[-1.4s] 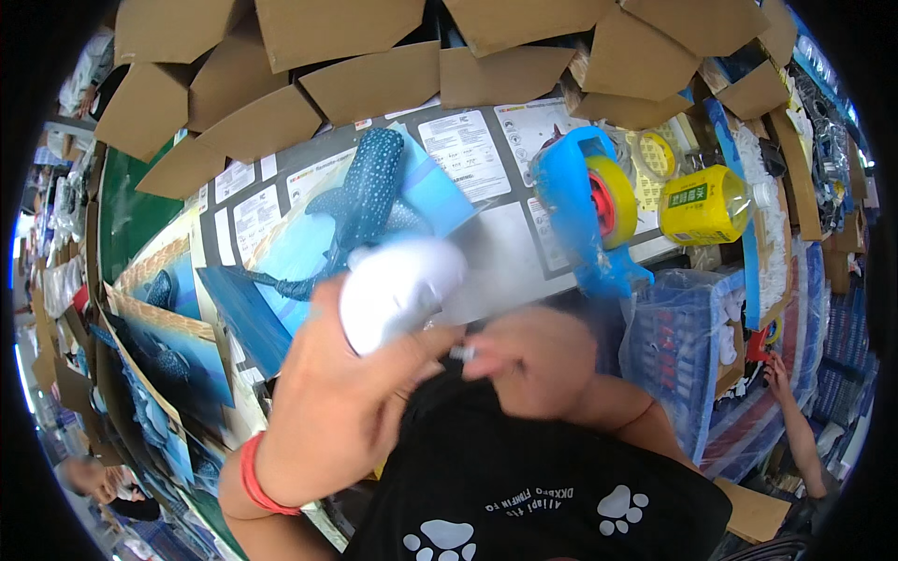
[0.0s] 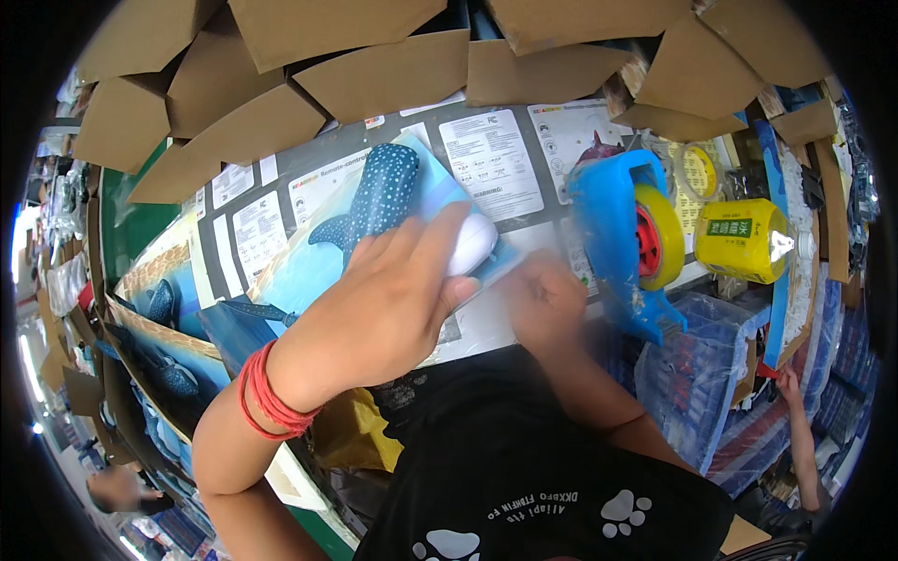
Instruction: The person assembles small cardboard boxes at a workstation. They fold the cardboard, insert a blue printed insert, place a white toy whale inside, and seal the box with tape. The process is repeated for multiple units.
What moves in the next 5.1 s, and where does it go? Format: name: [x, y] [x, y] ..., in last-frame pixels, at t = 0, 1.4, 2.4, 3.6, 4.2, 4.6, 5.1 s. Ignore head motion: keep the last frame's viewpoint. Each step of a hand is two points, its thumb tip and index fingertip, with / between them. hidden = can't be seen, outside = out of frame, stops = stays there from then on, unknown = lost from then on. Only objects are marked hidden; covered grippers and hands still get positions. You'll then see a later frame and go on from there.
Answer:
blue cardboard insert with toy whale shark: [358, 245] [350, 255] [345, 251] [351, 253] [344, 254] [341, 257] [336, 259]
right hand: [500, 271]/[502, 278] [503, 270]/[513, 274] [504, 268]/[517, 270] [505, 274]/[515, 270] [505, 273]/[490, 281] [499, 279]/[504, 276] [509, 260]/[503, 255]

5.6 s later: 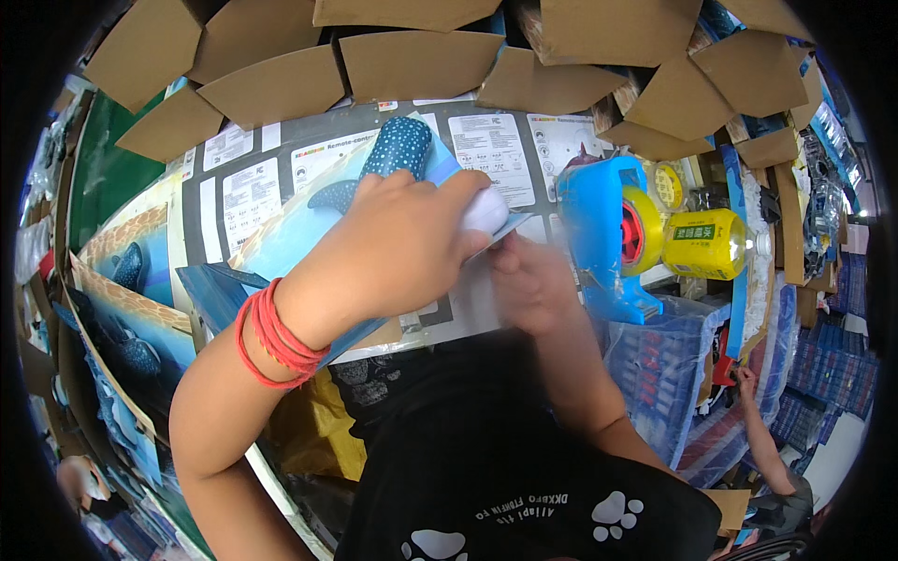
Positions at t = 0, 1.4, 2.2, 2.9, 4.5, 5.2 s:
white oval remote control: [483, 213] [499, 227] [477, 230] [479, 235] [453, 260] [453, 260]
blue cardboard insert with toy whale shark: [351, 217] [356, 217] [362, 223] [360, 229] [329, 299] [329, 299]
left hand: [473, 240]/[475, 191] [481, 242]/[479, 188] [455, 271]/[455, 181] [455, 278]/[453, 185] [668, 406]/[662, 355] [549, 348]/[541, 332]
right hand: [497, 254]/[495, 242] [491, 225]/[482, 240] [754, 195]/[767, 197] [816, 195]/[820, 197] [699, 283]/[713, 257] [591, 277]/[590, 220]

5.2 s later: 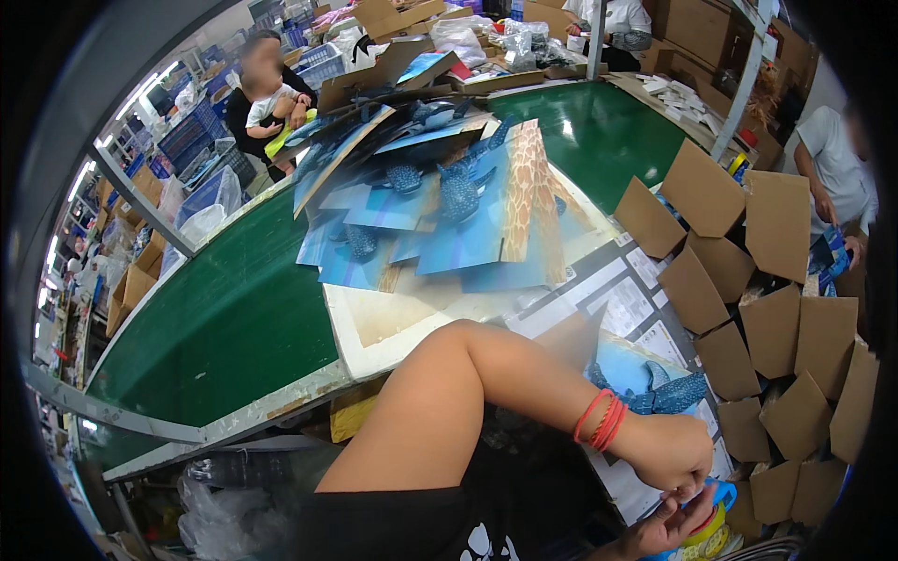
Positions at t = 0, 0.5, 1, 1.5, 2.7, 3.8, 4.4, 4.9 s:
white oval remote control: [678, 435] [678, 435] [678, 435] [692, 440] stops
blue cardboard insert with toy whale shark: [634, 384] [634, 384] [634, 384] [650, 400] [617, 423] stops
left hand: [681, 492]/[679, 487] [649, 500]/[651, 486] [639, 506]/[640, 492] [677, 443]/[694, 429] [680, 444]/[682, 423] [672, 459]/[682, 423] [675, 457]/[671, 423] [674, 458]/[668, 425]
right hand: [691, 503]/[710, 484] [651, 503]/[661, 493] [641, 519]/[635, 520] [632, 483]/[629, 485] [642, 465]/[643, 466] [645, 464]/[638, 460] [644, 465]/[633, 457] [635, 462]/[644, 459]

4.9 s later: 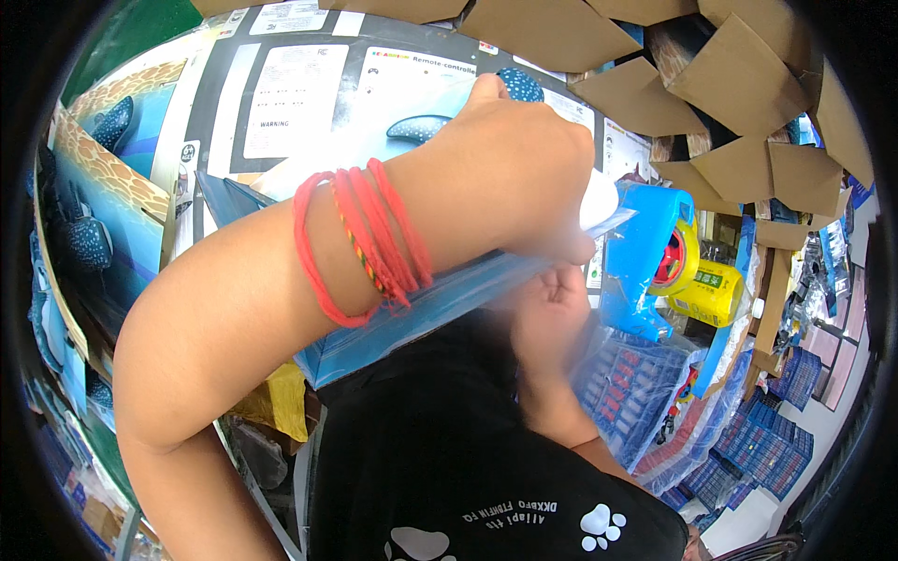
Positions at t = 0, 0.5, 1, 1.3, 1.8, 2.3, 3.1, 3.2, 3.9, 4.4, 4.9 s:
white oval remote control: [598, 201] [596, 198] [595, 200] [595, 203] [589, 201] [564, 199] [566, 199] [565, 195] [768, 246] hidden hidden
blue cardboard insert with toy whale shark: [449, 280] [450, 281] [454, 279] [453, 280] [427, 275] [401, 232] [407, 224] [408, 226] [532, 205] hidden hidden
left hand: [577, 243]/[523, 191] [577, 241]/[519, 192] [581, 242]/[523, 193] [581, 244]/[522, 197] [575, 249]/[522, 194] [566, 242]/[519, 181] [569, 244]/[532, 177] [558, 244]/[526, 169] [334, 512]/[371, 519] unknown
right hand: [518, 269]/[528, 248] [529, 260]/[530, 250] [537, 261]/[514, 256] [521, 256]/[519, 243] [521, 257]/[527, 248] [510, 247]/[520, 243] [528, 224]/[515, 236] [520, 224]/[506, 238] [684, 283]/[632, 173] [481, 232]/[443, 230] [482, 236]/[463, 254]

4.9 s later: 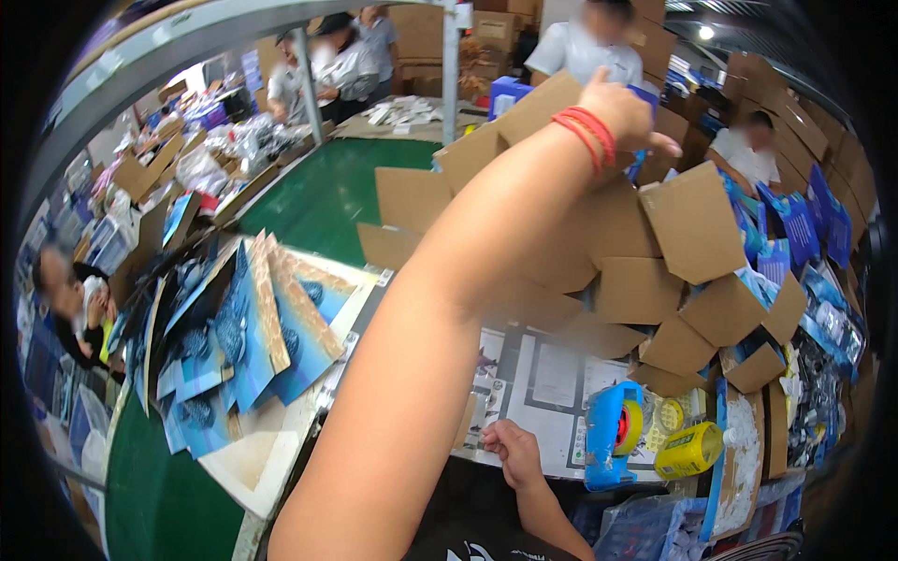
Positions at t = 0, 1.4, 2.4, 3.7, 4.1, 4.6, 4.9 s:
blue cardboard insert with toy whale shark: [540, 112] [562, 150] stops
blue cardboard insert with toy whale shark: [246, 330] [222, 320] [543, 358] [597, 358] [530, 352] [515, 318] [511, 307]
left hand: [672, 162]/[633, 131] [182, 385]/[171, 360] [448, 341]/[451, 252] [460, 388]/[477, 334] [462, 436]/[461, 384] [441, 394]/[436, 350] [446, 372]/[436, 333]
right hand: [499, 424]/[487, 434] [398, 417]/[386, 410] [625, 383]/[651, 352] [642, 357]/[649, 299] [547, 442]/[556, 328] [475, 414]/[467, 373] [472, 383]/[474, 351]

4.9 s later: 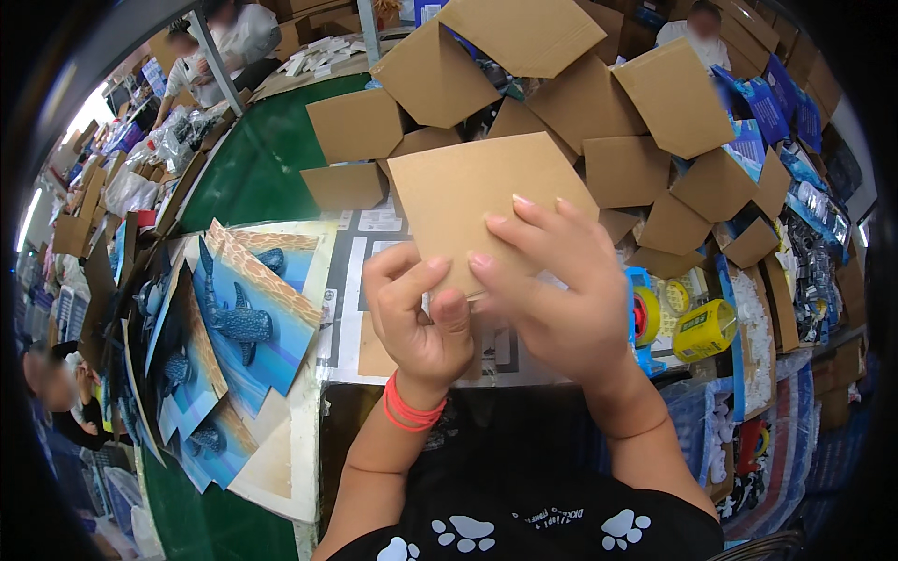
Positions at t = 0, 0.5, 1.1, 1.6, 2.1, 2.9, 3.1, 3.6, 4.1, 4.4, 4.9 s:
blue cardboard insert with toy whale shark: [491, 210] [490, 211] [517, 262] [489, 258] [456, 242] [531, 256] [539, 262] [549, 263] [521, 236] [509, 236] [487, 205]
strip of clear tape: hidden hidden hidden [640, 351] [650, 383] [543, 380] [541, 371] [547, 371] hidden hidden hidden
left hand: [460, 300]/[430, 257] [452, 309]/[442, 261] [467, 371]/[453, 331] [399, 377]/[386, 329] [357, 357]/[343, 308] [519, 355]/[516, 330] [533, 363]/[532, 336] [543, 369]/[548, 345] [526, 349]/[521, 322] [521, 350]/[515, 325] [528, 323]/[536, 288]
right hand: [488, 305]/[483, 265] [490, 289]/[485, 265] [684, 340]/[694, 320] [645, 355]/[641, 359] [656, 375]/[649, 383] [563, 383]/[544, 376] [557, 358]/[536, 364] [557, 364]/[533, 362] [512, 316]/[513, 306] [507, 306]/[548, 278] [546, 280]/[534, 257]

